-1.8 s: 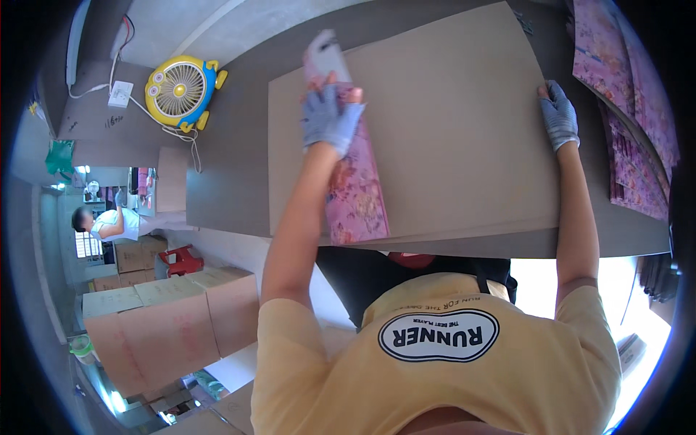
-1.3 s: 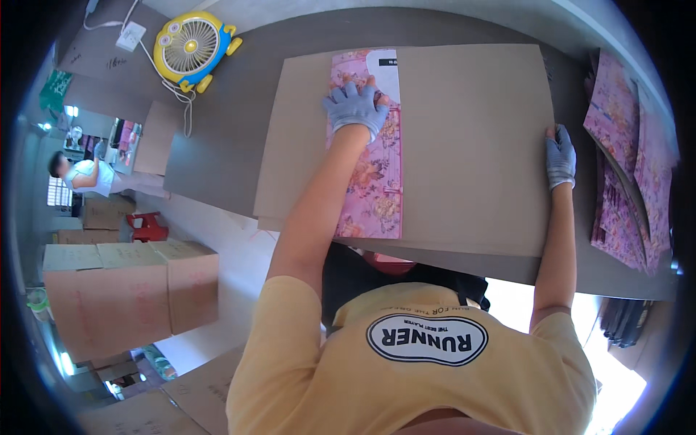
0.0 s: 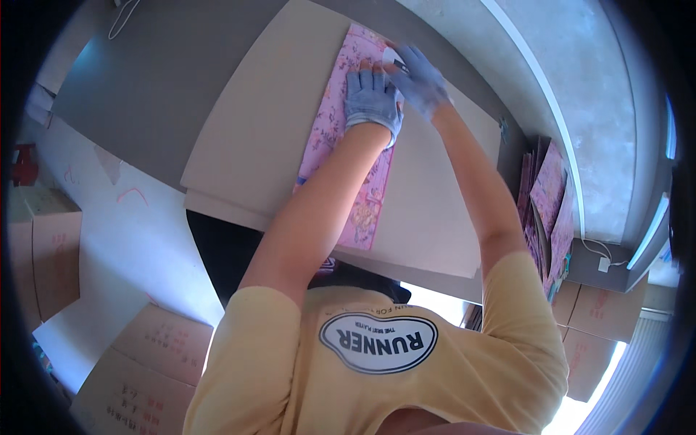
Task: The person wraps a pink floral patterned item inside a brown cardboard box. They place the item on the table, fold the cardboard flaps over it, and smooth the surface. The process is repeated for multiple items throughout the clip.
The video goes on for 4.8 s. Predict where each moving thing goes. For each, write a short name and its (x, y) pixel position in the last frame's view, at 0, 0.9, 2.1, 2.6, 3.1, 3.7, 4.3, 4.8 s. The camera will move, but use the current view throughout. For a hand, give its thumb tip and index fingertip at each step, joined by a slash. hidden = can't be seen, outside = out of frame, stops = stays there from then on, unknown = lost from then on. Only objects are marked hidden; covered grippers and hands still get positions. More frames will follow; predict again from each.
pink floral shirt-shaped paper sheet with brown backing: (397, 158) (374, 174) (398, 168) (396, 208) (362, 200) (355, 199) (373, 181) (384, 164)
left hand: (394, 103)/(388, 79) (342, 251)/(344, 222) (362, 108)/(358, 77) (386, 113)/(375, 84) (387, 94)/(387, 82) (392, 115)/(393, 86) (402, 142)/(409, 105) (394, 145)/(392, 104)
right hand: (385, 68)/(393, 46) (292, 64)/(297, 30) (478, 222)/(477, 221) (527, 230)/(513, 208) (371, 216)/(388, 176) (363, 232)/(376, 184) (352, 233)/(365, 185) (396, 199)/(407, 165)

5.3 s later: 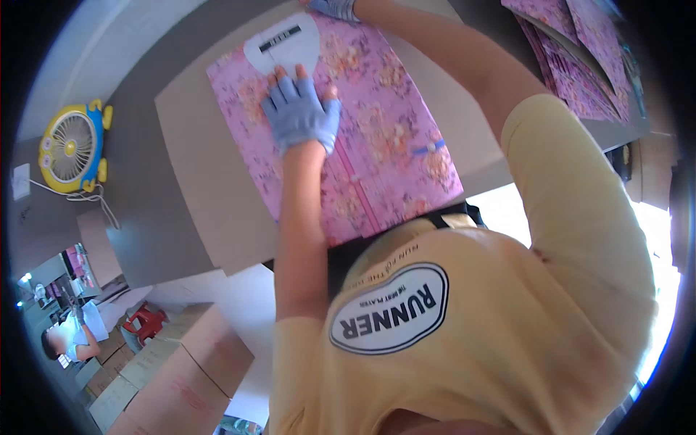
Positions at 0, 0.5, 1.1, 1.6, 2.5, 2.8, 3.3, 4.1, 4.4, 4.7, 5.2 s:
pink floral shirt-shaped paper sheet with brown backing: (339, 128) (342, 156) (338, 104) (342, 138) (366, 113) outside (579, 18) outside stops
pink floral shirt-shaped paper sheet with brown backing: (212, 179) (212, 179) (212, 179) (212, 179) (212, 179) (212, 179) (212, 179) (323, 73) (301, 105) (302, 121) (337, 98)
left hand: (332, 87)/(296, 63) (332, 77)/(302, 53) (325, 91)/(304, 63) (315, 79)/(295, 55) (359, 150)/(343, 115) (355, 184)/(324, 146) (402, 192)/(406, 167) (222, 166)/(189, 168) (167, 203)/(160, 205) (151, 197)/(150, 193) (279, 85)/(256, 80)
right hand: (304, 2)/outside (409, 171)/(394, 131) outside (354, 93)/(343, 55) (419, 128)/(411, 108) (557, 71)/(556, 58) (560, 58)/(569, 40) (486, 9)/(483, 4) (449, 22)/(455, 14) (446, 35)/(452, 19) (446, 35)/(456, 17)

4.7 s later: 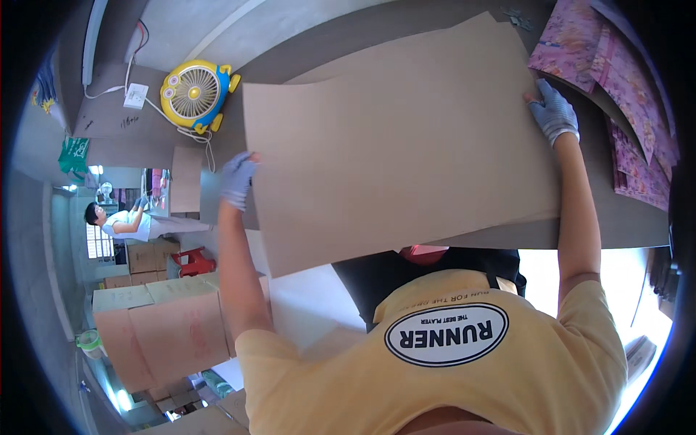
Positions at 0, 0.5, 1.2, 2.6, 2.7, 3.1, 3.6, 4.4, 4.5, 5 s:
pink floral shirt-shaped paper sheet with brown backing: (402, 147) (433, 136) (449, 140) (427, 150) (425, 162) (424, 167) (441, 155) (419, 164) (417, 168) (393, 152)
left hand: (256, 156)/(256, 153) (382, 107)/(366, 99) (380, 105)/(358, 93) (363, 235)/(336, 221) (362, 244)/(350, 235) (350, 242)/(349, 231) (375, 191)/(353, 169) (387, 224)/(368, 198) (387, 232)/(370, 207) (386, 230)/(374, 205)
right hand: (529, 95)/(538, 80) (529, 95)/(542, 78) (537, 87)/(550, 74) (325, 56)/(332, 57) (322, 56)/(328, 56) (326, 75)/(331, 73) (341, 81)/(352, 72) (313, 71)/(313, 59) (312, 80)/(309, 65) (308, 218)/(287, 200)

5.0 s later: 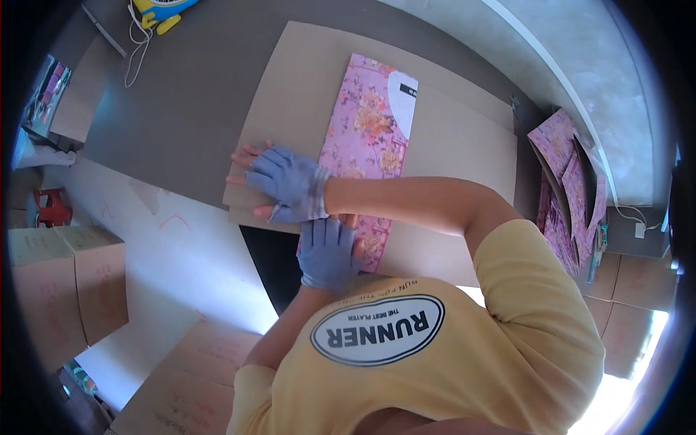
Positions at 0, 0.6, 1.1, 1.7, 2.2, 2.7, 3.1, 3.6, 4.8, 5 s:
pink floral shirt-shaped paper sheet with brown backing: (402, 163) (400, 187) (403, 204) (413, 201) (409, 203) (396, 196) (383, 195) (384, 187) (384, 159) (380, 160)
left hand: (360, 240)/(349, 208) (313, 255)/(309, 254) (323, 249)/(321, 250) (288, 216)/(278, 214) (375, 107)/(363, 79) (370, 86)/(359, 69) (403, 83)/(389, 63) (389, 98)/(374, 75) (398, 119)/(385, 86) (390, 122)/(379, 89)
right hand: (258, 199)/(236, 165) (316, 34)/(323, 13) (260, 175)/(252, 142) (456, 219)/(469, 196) (516, 223)/(525, 213) (447, 210)/(470, 166) (396, 225)/(401, 180) (396, 213)/(410, 168) (413, 182)/(415, 145) (417, 108)/(419, 82)

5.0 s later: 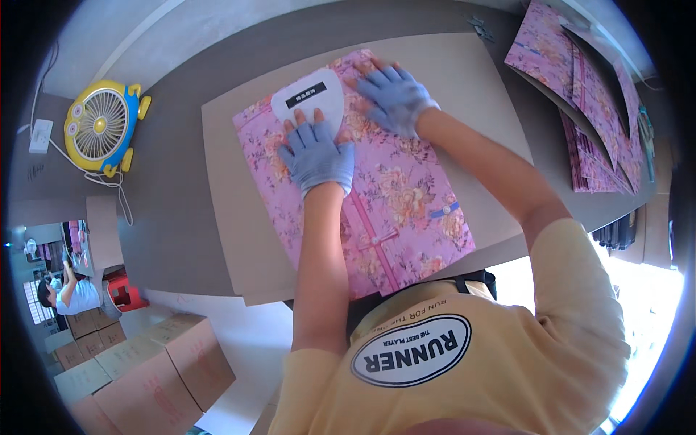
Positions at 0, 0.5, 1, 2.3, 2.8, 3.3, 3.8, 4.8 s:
pink floral shirt-shaped paper sheet with brown backing: (359, 174) (356, 174) (368, 184) (364, 206) (373, 204) (380, 203) (374, 199) (383, 199)
left hand: (345, 135)/(316, 110) (344, 130)/(315, 105) (341, 126)/(317, 100) (325, 107)/(311, 96) (300, 96)/(301, 90) (306, 94)/(304, 91) (314, 88)/(315, 77) (319, 86)/(327, 83)
right hand: (364, 105)/(352, 76) (385, 162)/(371, 124) (353, 76)/(350, 47) (402, 274)/(383, 260) (394, 278)/(381, 269) (399, 277)/(385, 270) (397, 277)/(385, 269) (396, 279)/(389, 265)

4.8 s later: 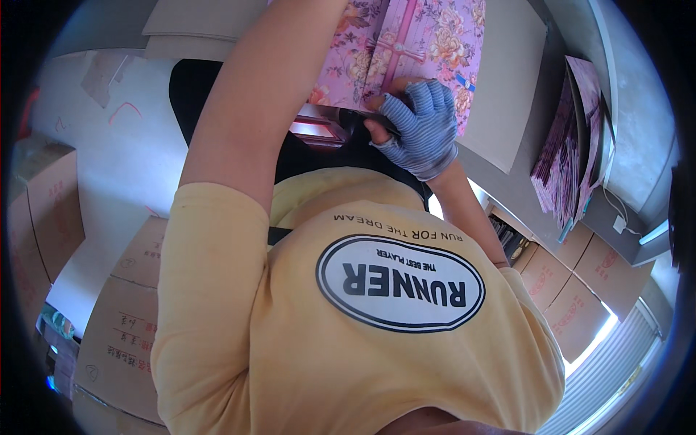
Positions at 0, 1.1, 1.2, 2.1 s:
pink floral shirt-shaped paper sheet with brown backing: (386, 43) (416, 17) (434, 6) (593, 135)
left hand: outside outside outside (382, 71)/(388, 35)
right hand: (369, 123)/(372, 101) (448, 95)/(451, 78) (487, 103)/(498, 87) (520, 78)/(529, 85)

